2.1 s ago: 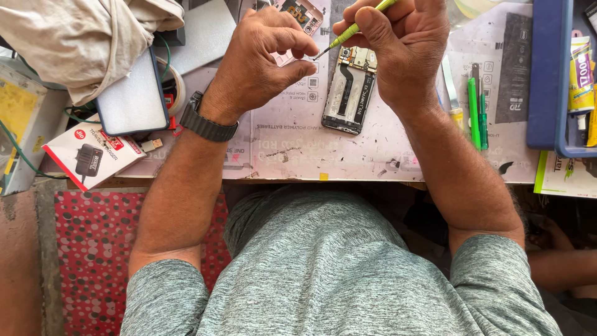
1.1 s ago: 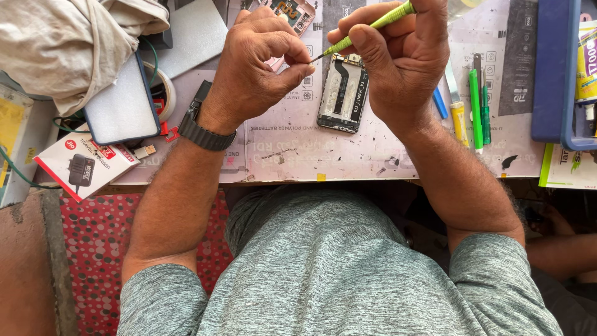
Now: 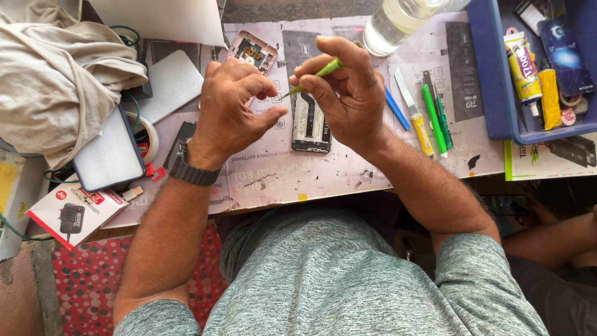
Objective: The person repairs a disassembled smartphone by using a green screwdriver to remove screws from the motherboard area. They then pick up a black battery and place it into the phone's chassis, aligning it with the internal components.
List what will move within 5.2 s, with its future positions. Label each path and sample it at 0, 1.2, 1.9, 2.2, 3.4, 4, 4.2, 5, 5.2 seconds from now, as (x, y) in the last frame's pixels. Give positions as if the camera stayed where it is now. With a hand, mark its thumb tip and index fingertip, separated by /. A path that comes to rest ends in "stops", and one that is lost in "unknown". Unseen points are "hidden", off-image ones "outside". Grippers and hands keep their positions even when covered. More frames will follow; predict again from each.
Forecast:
green screwdriver: (317, 76) (344, 129) (340, 136) (327, 139) (319, 142) (321, 147) hidden hidden hidden
opened smartphone chassis: (311, 118) (311, 118) (303, 121) (304, 121) (302, 122) (308, 106) (313, 96) (321, 93) (319, 92)
left hand: (286, 112)/(273, 97) (281, 139)/(288, 120) (284, 138)/(288, 115) (284, 138)/(287, 114) (285, 139)/(287, 116) (286, 139)/(289, 121) (287, 136)/(291, 117) (290, 133)/(299, 110) (289, 132)/(299, 108)
right hand: (308, 82)/(323, 42) (339, 134)/(359, 106) (335, 142)/(350, 117) (322, 148)/(336, 121) (312, 149)/(324, 122) (303, 153)/(295, 145) (311, 150)/(295, 141) (318, 156)/(303, 136) (316, 159)/(300, 138)

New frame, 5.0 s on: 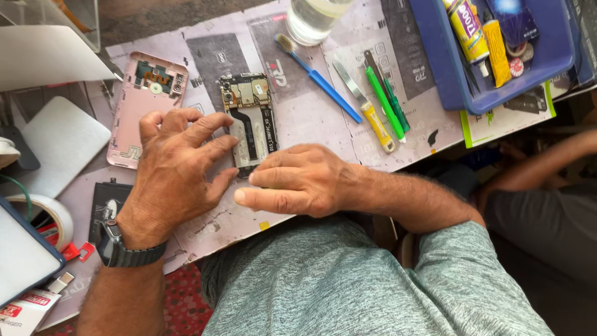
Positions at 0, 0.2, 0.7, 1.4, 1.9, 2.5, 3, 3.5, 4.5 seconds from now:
left hand: (233, 171)/(235, 143) (232, 170)/(234, 141) (229, 174)/(233, 147) (230, 175)/(234, 149) (231, 174)/(234, 148) (229, 176)/(231, 149) (229, 174)/(231, 147) (232, 170)/(229, 154) (228, 173)/(226, 152)
right hand: (267, 202)/(239, 194) (266, 205)/(236, 197) (261, 200)/(234, 197) (261, 197)/(233, 196) (260, 198)/(230, 200) (257, 199)/(228, 198) (258, 192)/(226, 195) (254, 185)/(239, 180) (250, 190)/(239, 180)

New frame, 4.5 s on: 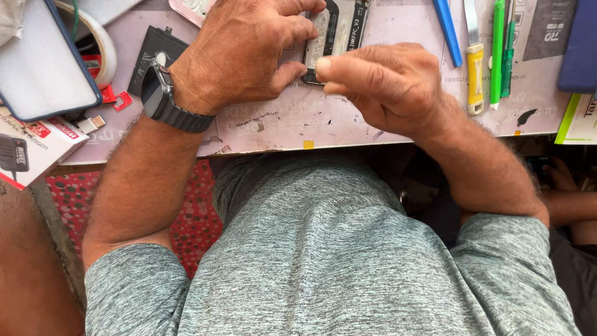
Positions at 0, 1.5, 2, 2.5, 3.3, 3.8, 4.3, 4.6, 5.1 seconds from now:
green screwdriver: hidden outside outside outside outside outside outside outside (387, 56)
opened smartphone chassis: (340, 26) (323, 29) (323, 29) (323, 29) (323, 29) (323, 29) (323, 29) (323, 29) (328, 30)
right hand: (329, 88)/(328, 67) outside outside outside outside outside outside outside (386, 61)/(418, 10)

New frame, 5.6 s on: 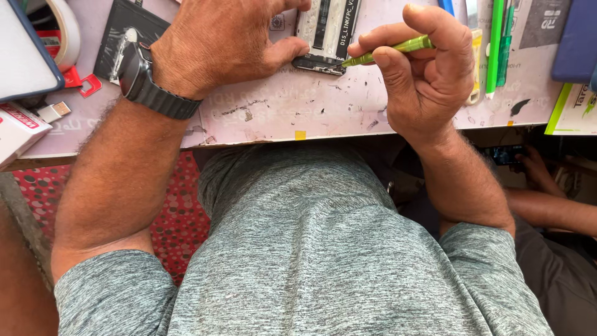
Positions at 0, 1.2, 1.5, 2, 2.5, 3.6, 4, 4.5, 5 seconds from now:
green screwdriver: (390, 51) (358, 69) (352, 66) (353, 66) (351, 69) (343, 68) (344, 70) (346, 73) hidden
opened smartphone chassis: (328, 21) (323, 19) (324, 17) (327, 14) (329, 8) stops
left hand: (301, 50)/(300, 4) (296, 53)/(298, 22) (297, 56)/(299, 24) (299, 56)/(302, 15) (299, 55)/(300, 18) (300, 58)/(302, 21) (294, 58)/(299, 23) stops
right hand: (384, 59)/(412, 12) (342, 81)/(360, 42) (356, 73)/(354, 47) (361, 67)/(352, 44) (341, 85)/(341, 53) (339, 79)/(343, 35) (342, 73)/(343, 43) (348, 70)/(351, 48) (338, 89)/(346, 57)

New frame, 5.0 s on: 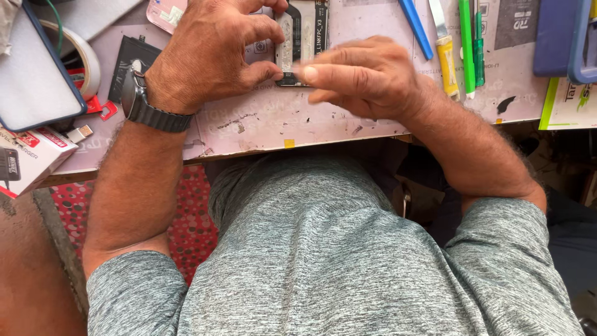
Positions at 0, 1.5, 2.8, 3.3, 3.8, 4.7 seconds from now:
green screwdriver: hidden (333, 70) (321, 70) (378, 44) hidden hidden
opened smartphone chassis: (303, 33) (300, 33) (291, 36) (284, 28) stops
right hand: (312, 100)/(308, 72) (305, 92)/(296, 77) (315, 87)/(330, 58) (368, 55)/(384, 48) outside outside

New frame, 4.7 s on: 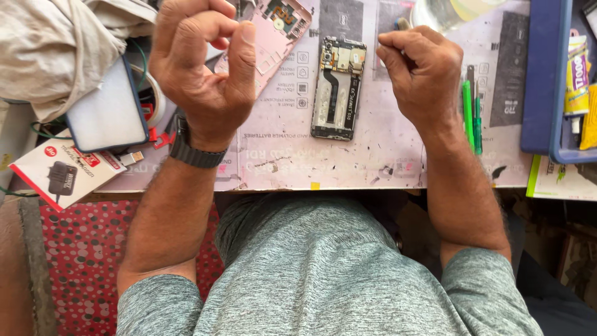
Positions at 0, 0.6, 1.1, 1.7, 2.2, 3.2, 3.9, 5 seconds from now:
black phone battery: (193, 109) (193, 109) (193, 109) (193, 109) (193, 109) (194, 103) (258, 128) (397, 50)
left hand: (249, 21)/(234, 32) (253, 26)/(241, 34) (321, 125)/(293, 110) (315, 140)/(307, 110) (318, 140)/(297, 117) (207, 129)/(170, 96) (245, 131)/(250, 118) (305, 133)/(306, 104)
right hand: (381, 45)/(383, 42) (377, 52)/(380, 44) (377, 56)/(380, 43) (370, 56)/(369, 39) (369, 50)/(373, 46) (370, 41)/(376, 41) (400, 21)/(408, 27) (407, 60)/(409, 42)

